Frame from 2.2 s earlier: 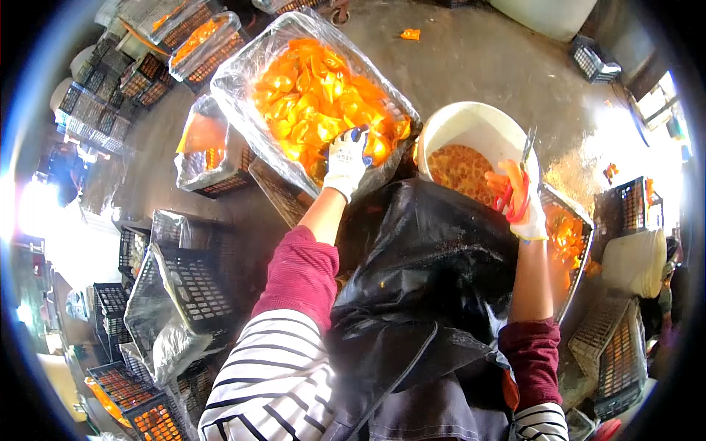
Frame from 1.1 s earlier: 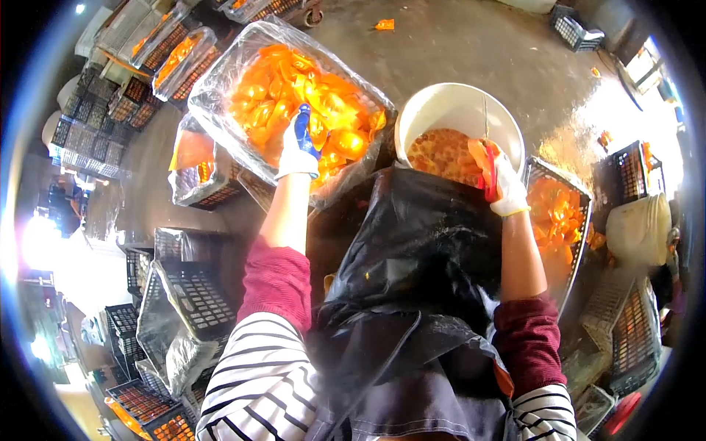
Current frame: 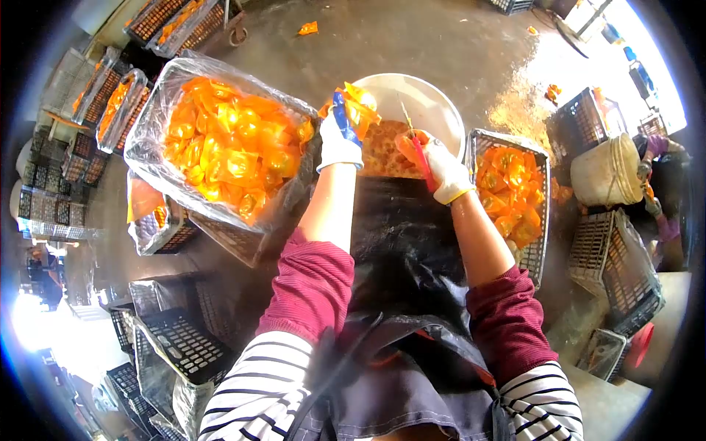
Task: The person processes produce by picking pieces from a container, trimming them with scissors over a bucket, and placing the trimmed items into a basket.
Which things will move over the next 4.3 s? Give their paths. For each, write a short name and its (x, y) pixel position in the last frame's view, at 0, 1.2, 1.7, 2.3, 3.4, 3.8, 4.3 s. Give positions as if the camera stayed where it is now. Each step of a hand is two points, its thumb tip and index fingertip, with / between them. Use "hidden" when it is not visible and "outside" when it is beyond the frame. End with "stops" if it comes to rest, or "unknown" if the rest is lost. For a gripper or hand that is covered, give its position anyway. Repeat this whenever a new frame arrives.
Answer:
red-handled scissors: (416, 141) (515, 203) (508, 223) (501, 223) (532, 214) (529, 244) (536, 241)
orange plastic packet: (357, 108) (518, 148) (510, 185) (506, 190) (527, 183) (530, 203) (519, 188)
left hand: (339, 93)/(353, 95) (514, 123)/(518, 132) (517, 163)/(506, 174) (510, 182)/(501, 180) (510, 160)/(514, 173) (518, 192)/(524, 190) (510, 175)/(512, 174)
right hand: (407, 143)/(401, 141) (513, 200)/(500, 199) (508, 218)/(497, 220) (501, 212)/(491, 211) (528, 210)/(516, 217) (528, 247)/(527, 244) (528, 241)/(525, 235)

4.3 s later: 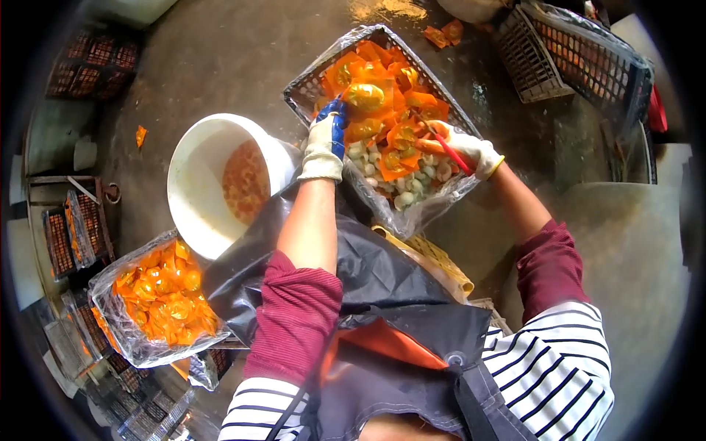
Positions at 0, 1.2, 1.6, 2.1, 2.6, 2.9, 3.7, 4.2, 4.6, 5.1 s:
red-handled scissors: (436, 136) (410, 130) (424, 129) (401, 137) (429, 154) (413, 154) (420, 134) (424, 121) (215, 183) (213, 190)
orange plastic packet: (367, 99) (366, 79) (366, 79) (366, 79) hidden hidden hidden hidden hidden hidden
orange plastic packet: hidden (366, 126) (336, 111) (336, 112) (345, 84) (352, 82) hidden hidden hidden hidden
left hand: (339, 103)/(346, 96) (368, 111)/(361, 112) (327, 99)/(326, 98) (327, 103)/(321, 103) (294, 95)/(312, 91) (251, 88)/(263, 75) (183, 324)/(182, 312) (181, 325)/(180, 312) (183, 324)/(170, 325) (200, 278)/(182, 269)
right hand: (421, 149)/(421, 137) (410, 145)/(407, 122) (420, 142)/(424, 122) (398, 152)/(401, 134) (419, 163)/(421, 152) (406, 165)/(411, 152) (373, 151)/(372, 142) (402, 110)/(398, 104) (200, 187)/(198, 173) (208, 198)/(209, 192)

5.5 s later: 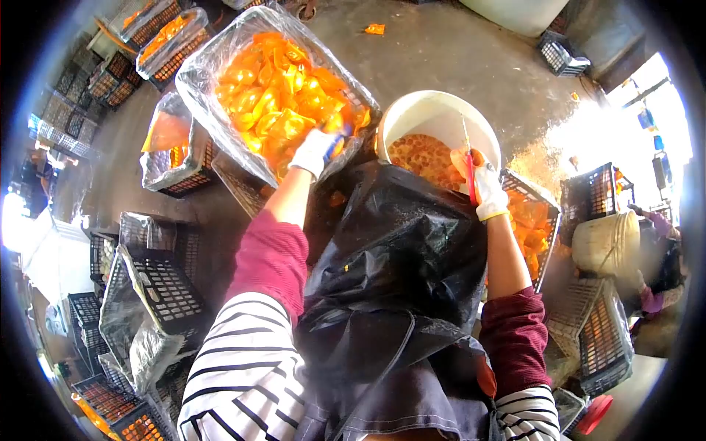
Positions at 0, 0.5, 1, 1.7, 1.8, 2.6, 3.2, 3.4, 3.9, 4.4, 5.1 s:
red-handled scissors: (469, 158) (459, 151) (455, 158) (458, 152) (459, 151) (460, 150) (457, 154) (456, 154) (493, 170) (501, 158) (454, 154)
orange plastic packet: (335, 132) (404, 97) (434, 119) (442, 113) (446, 116) (454, 123) (446, 125) (449, 125) (516, 122) hidden hidden
orange plastic packet: (362, 117) (362, 117) (362, 117) (362, 117) (362, 117) (362, 117) (362, 117) (362, 117) (362, 117) (374, 109) (396, 94)
left hand: (344, 131)/(332, 131) (390, 84)/(400, 85) (425, 96)/(433, 98) (427, 110)/(427, 102) (430, 112)/(428, 105) (433, 133)/(432, 122) (433, 120)/(428, 116) (438, 114)/(429, 116) (410, 85)/(413, 87) (374, 117)/(362, 117) (385, 75)/(388, 86)
right hand: (459, 156)/(459, 151) (451, 156)/(451, 144) (447, 161)/(443, 157) (453, 154)/(450, 152) (456, 157)/(453, 152) (458, 153)/(455, 153) (453, 160)/(448, 156) (453, 160)/(448, 158) (498, 142)/(488, 140) (500, 148)/(488, 145) (448, 156)/(444, 149)

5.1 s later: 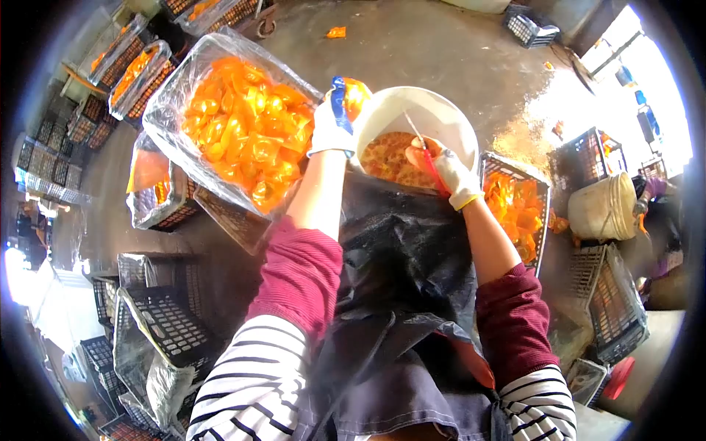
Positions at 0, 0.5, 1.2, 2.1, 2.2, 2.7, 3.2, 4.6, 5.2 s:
red-handled scissors: (425, 149) (421, 150) (431, 143) (425, 147) (426, 146) (429, 145) (489, 163) (438, 141) (442, 147)
orange plastic packet: (354, 99) (402, 113) (416, 110) (409, 122) (409, 121) (411, 122) (484, 134) hidden hidden
left hand: (339, 83)/(346, 92) (383, 94)/(393, 97) (404, 116)/(402, 109) (399, 122)/(395, 109) (394, 124)/(391, 110) (395, 106)/(395, 105) (461, 118)/(458, 126) (281, 161)/(265, 130) (280, 166)/(273, 145)
right hand: (418, 152)/(414, 145) (411, 157)/(410, 145) (421, 145)/(419, 140) (424, 153)/(419, 151) (424, 152)/(419, 148) (426, 150)/(414, 153) (487, 178)/(476, 174) (441, 141)/(418, 140) (443, 147)/(428, 145)

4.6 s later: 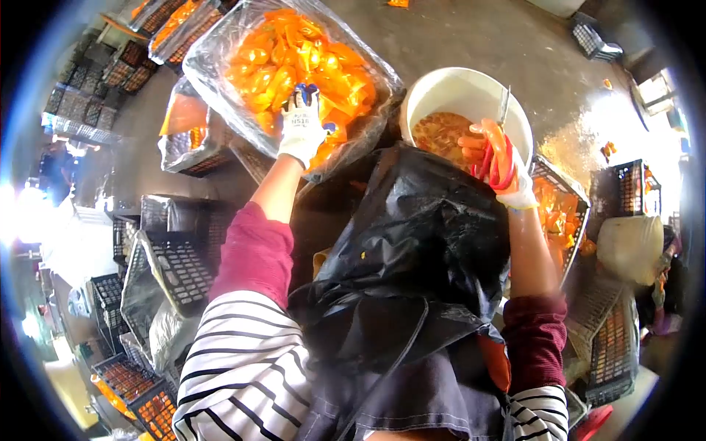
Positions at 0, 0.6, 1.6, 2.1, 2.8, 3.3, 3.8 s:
red-handled scissors: (500, 135) (499, 141) (499, 139) (481, 144) (482, 133) stops
orange plastic packet: hidden hidden (327, 84) (428, 83) (465, 91) stops
left hand: (329, 121)/(317, 87) (328, 126)/(323, 104) (317, 70)/(321, 70) (400, 67)/(418, 70) (448, 70)/(455, 76) (456, 93)/(457, 87) (456, 93)/(458, 86)
right hand: (503, 135)/(479, 128) (501, 141)/(485, 135) (495, 138)/(485, 130) (470, 149)/(470, 144) (475, 135)/(470, 131) (476, 135)/(473, 127) (474, 139)/(474, 136)

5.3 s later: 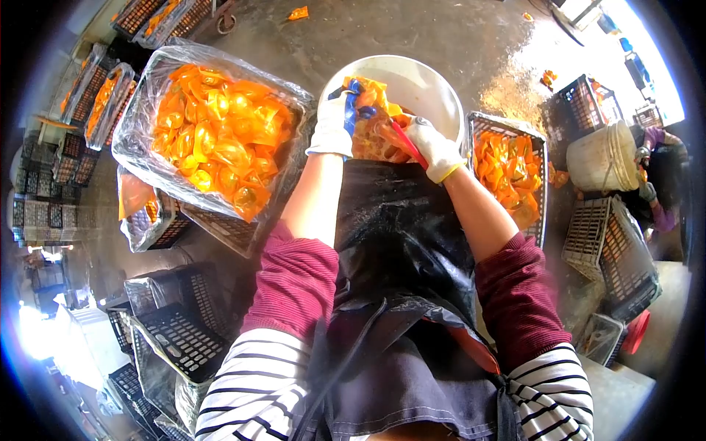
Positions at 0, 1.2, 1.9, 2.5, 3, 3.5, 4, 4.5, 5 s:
red-handled scissors: (395, 125) (443, 107) (421, 97) (397, 124) (388, 122) stops
orange plastic packet: hidden hidden (242, 121) (332, 96) (351, 89) (357, 90) (363, 80) (374, 89) (370, 90)
left hand: (355, 80)/(362, 83) (256, 104)/(241, 100) (217, 109)/(229, 100) (299, 79)/(317, 69) (319, 69)/(339, 55) (325, 63)/(350, 63) (365, 84)/(361, 84) (378, 98)/(368, 104) (365, 88)/(359, 91)
right hand: (386, 131)/(387, 133) (444, 87)/(423, 88) (422, 106)/(404, 97) (389, 132)/(385, 125) (382, 131)/(377, 126) (381, 126)/(379, 125) (384, 123)/(385, 122) (389, 123)/(387, 119) (379, 125)/(380, 126)

